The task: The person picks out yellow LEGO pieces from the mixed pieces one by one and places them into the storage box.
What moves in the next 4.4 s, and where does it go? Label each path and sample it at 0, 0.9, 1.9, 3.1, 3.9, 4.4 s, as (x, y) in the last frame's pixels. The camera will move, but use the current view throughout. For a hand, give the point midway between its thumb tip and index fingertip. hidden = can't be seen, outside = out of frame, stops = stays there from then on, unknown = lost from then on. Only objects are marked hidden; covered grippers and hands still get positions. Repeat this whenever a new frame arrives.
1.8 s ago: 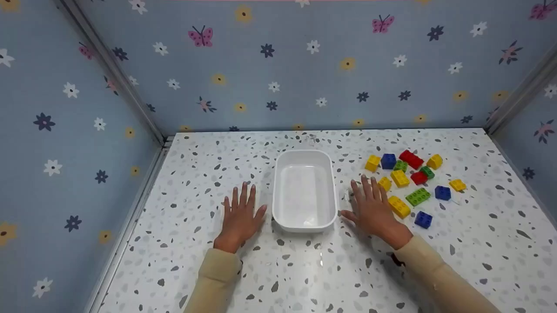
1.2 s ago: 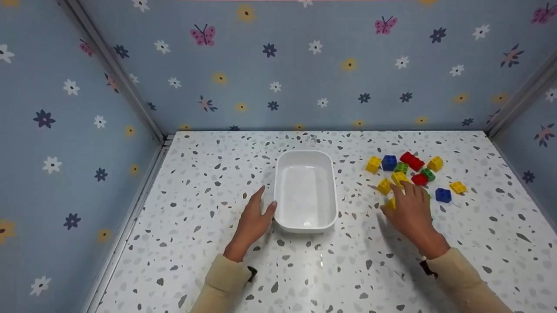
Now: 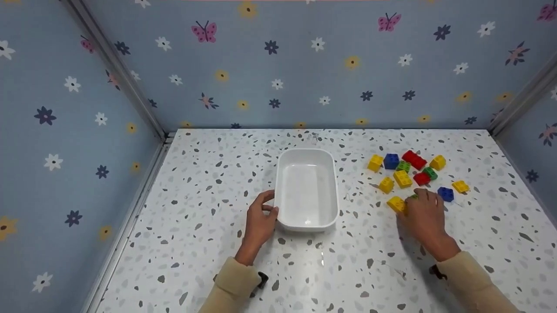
long yellow LEGO brick: (397, 204) (392, 194) (356, 179) (312, 188) (298, 198) (296, 208)
right hand: (396, 205) (389, 194) (356, 180) (312, 185) (299, 190) (296, 198)

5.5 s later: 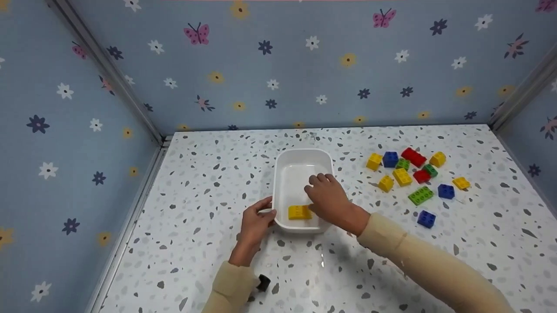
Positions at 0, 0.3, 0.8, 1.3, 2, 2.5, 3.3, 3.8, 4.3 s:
right hand: (303, 195) (316, 184) (344, 178) (362, 175) (376, 176) (379, 177) (382, 180) (383, 180) (377, 174)

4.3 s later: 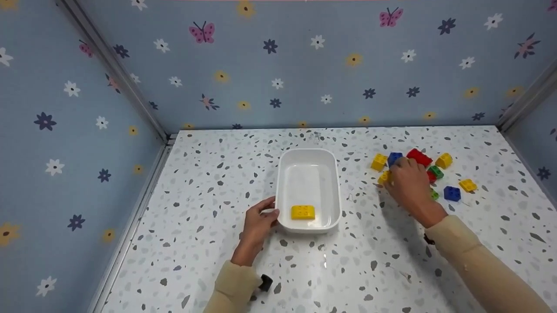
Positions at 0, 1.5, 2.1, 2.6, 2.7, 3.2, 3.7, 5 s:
small yellow LEGO brick: (384, 178) (343, 165) (326, 170) (312, 176) (310, 177) (302, 184) (293, 189) (289, 198)
right hand: (382, 175) (338, 162) (322, 167) (309, 171) (308, 171) (300, 175) (290, 179) (284, 185)

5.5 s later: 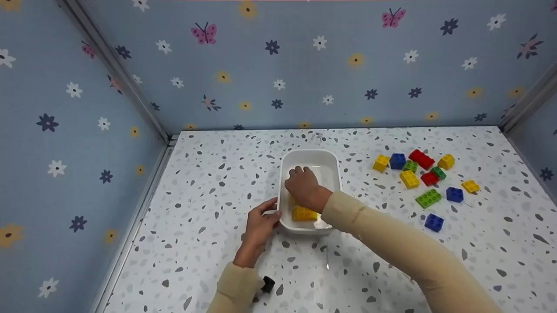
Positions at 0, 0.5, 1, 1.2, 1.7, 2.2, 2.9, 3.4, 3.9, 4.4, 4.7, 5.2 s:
square yellow LEGO brick: (381, 163) (381, 163) (381, 163) (381, 163) (381, 163) (381, 163) (381, 163) (381, 162) (380, 163) (380, 163) (375, 159) (360, 152)
right hand: (288, 186) (295, 183) (317, 167) (332, 164) (360, 166) (378, 160) (382, 160) (379, 160) (378, 160) (378, 159) (373, 155) (357, 147)

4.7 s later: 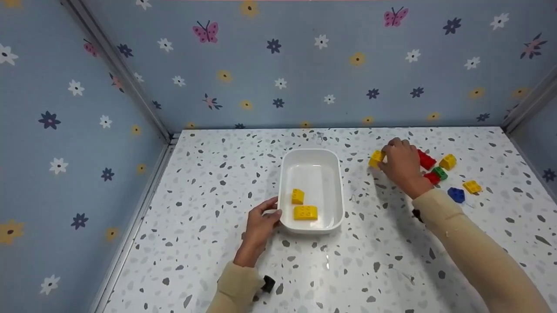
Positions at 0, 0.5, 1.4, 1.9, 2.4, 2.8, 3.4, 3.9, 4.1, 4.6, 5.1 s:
square yellow LEGO brick: (376, 158) (361, 151) (332, 152) (318, 159) (307, 165) (300, 170) (295, 172) (294, 176) stops
right hand: (374, 155) (358, 147) (330, 149) (315, 155) (304, 159) (299, 162) (295, 163) (291, 166) (291, 169) (294, 169) (302, 162)

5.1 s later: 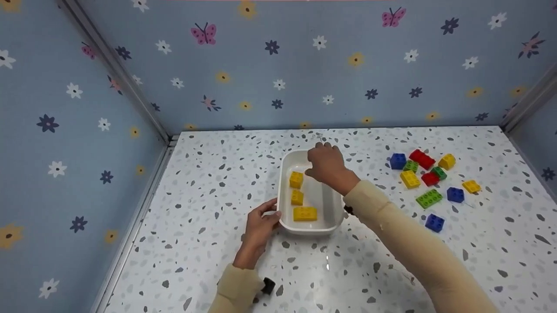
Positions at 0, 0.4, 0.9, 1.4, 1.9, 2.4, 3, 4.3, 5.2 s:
medium yellow LEGO brick: (410, 179) (410, 179) (410, 179) (410, 179) (410, 179) (410, 179) (409, 179) (399, 172) (362, 161)
right hand: (302, 163) (323, 155) (356, 159) (380, 166) (393, 171) (403, 175) (406, 180) (397, 174) (362, 162)

